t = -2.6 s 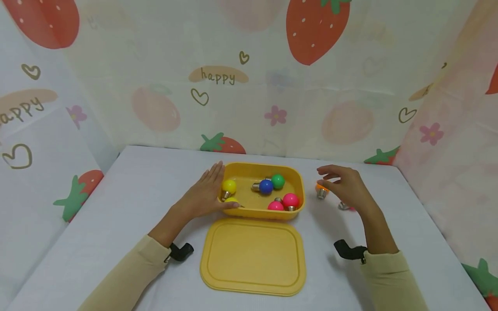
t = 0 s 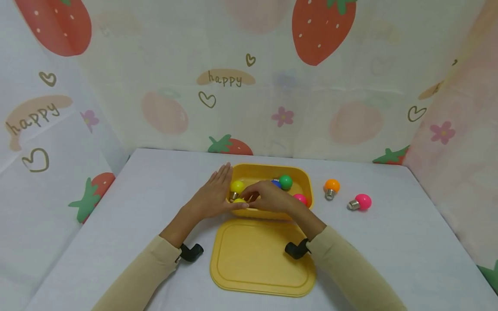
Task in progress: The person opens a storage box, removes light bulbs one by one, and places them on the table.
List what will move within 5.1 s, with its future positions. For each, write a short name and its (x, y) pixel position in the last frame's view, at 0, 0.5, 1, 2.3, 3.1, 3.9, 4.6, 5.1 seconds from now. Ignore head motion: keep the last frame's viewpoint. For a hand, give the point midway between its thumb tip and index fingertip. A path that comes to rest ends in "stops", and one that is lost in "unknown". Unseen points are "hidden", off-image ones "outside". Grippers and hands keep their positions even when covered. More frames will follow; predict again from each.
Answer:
yellow light bulb: (240, 201) (240, 201) (241, 201) (271, 185) (300, 176) (329, 167) (349, 167) (366, 173)
right hand: (240, 199) (237, 200) (237, 198) (266, 181) (294, 172) (321, 161) (342, 161) (357, 165)

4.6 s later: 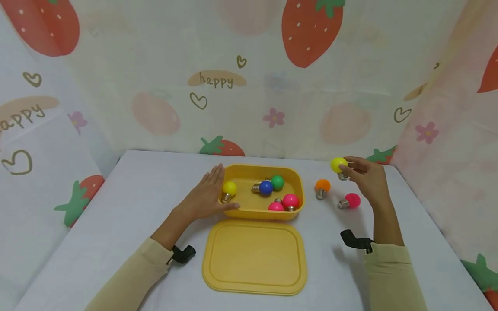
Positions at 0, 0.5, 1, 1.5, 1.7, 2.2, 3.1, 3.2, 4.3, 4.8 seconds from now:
yellow light bulb: (339, 167) (355, 172) (362, 180) (364, 188) (364, 190) (363, 192) (359, 194) stops
right hand: (332, 161) (347, 165) (354, 173) (355, 181) (355, 183) (354, 186) (357, 183) (359, 180) (328, 167) (316, 167)

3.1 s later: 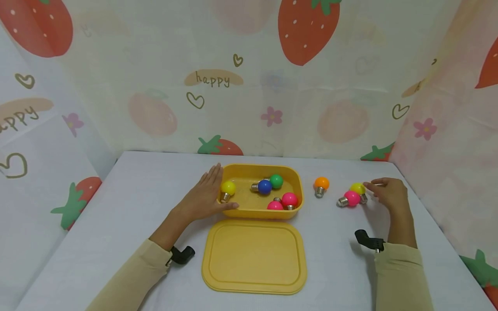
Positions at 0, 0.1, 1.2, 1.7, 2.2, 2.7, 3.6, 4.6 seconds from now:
right hand: (356, 181) (357, 178) (327, 165) (314, 166) (299, 170) (280, 179) (248, 187) (230, 184)

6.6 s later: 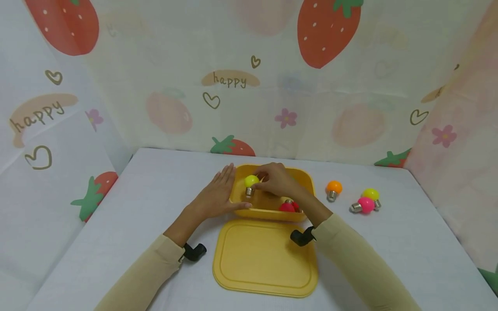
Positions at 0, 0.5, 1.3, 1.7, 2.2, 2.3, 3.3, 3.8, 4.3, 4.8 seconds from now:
yellow light bulb: (251, 184) (271, 184) (297, 192) (309, 196) (322, 196) (324, 196) (331, 200) (328, 205) stops
right hand: (249, 180) (267, 180) (292, 186) (304, 190) (316, 191) (317, 191) (325, 194) (322, 198) stops

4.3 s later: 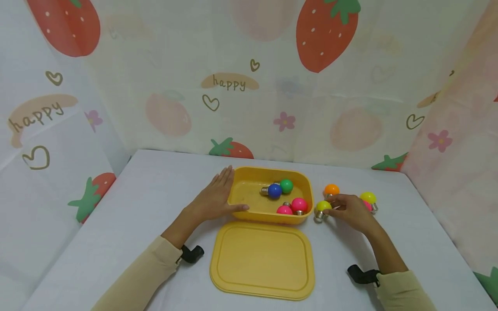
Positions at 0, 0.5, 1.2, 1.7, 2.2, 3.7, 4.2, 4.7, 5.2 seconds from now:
right hand: (316, 203) (316, 202) (322, 198) (315, 196) (309, 198) (274, 187) (268, 186) (265, 188) (263, 189)

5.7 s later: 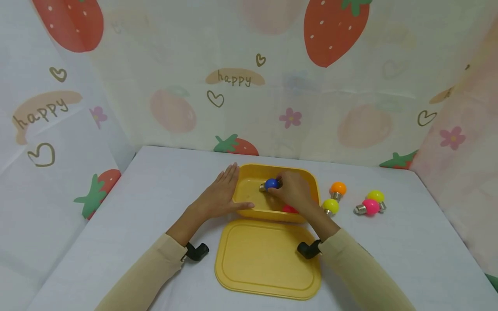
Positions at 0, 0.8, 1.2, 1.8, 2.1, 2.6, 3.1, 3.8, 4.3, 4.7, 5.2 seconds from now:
blue light bulb: (271, 185) (278, 183) (290, 183) (308, 184) (317, 185) (330, 189) (336, 195) (343, 198) (348, 201) (348, 206) (343, 211)
right hand: (268, 185) (275, 181) (287, 181) (304, 180) (313, 181) (325, 184) (331, 189) (338, 192) (342, 195) (341, 199) (336, 203)

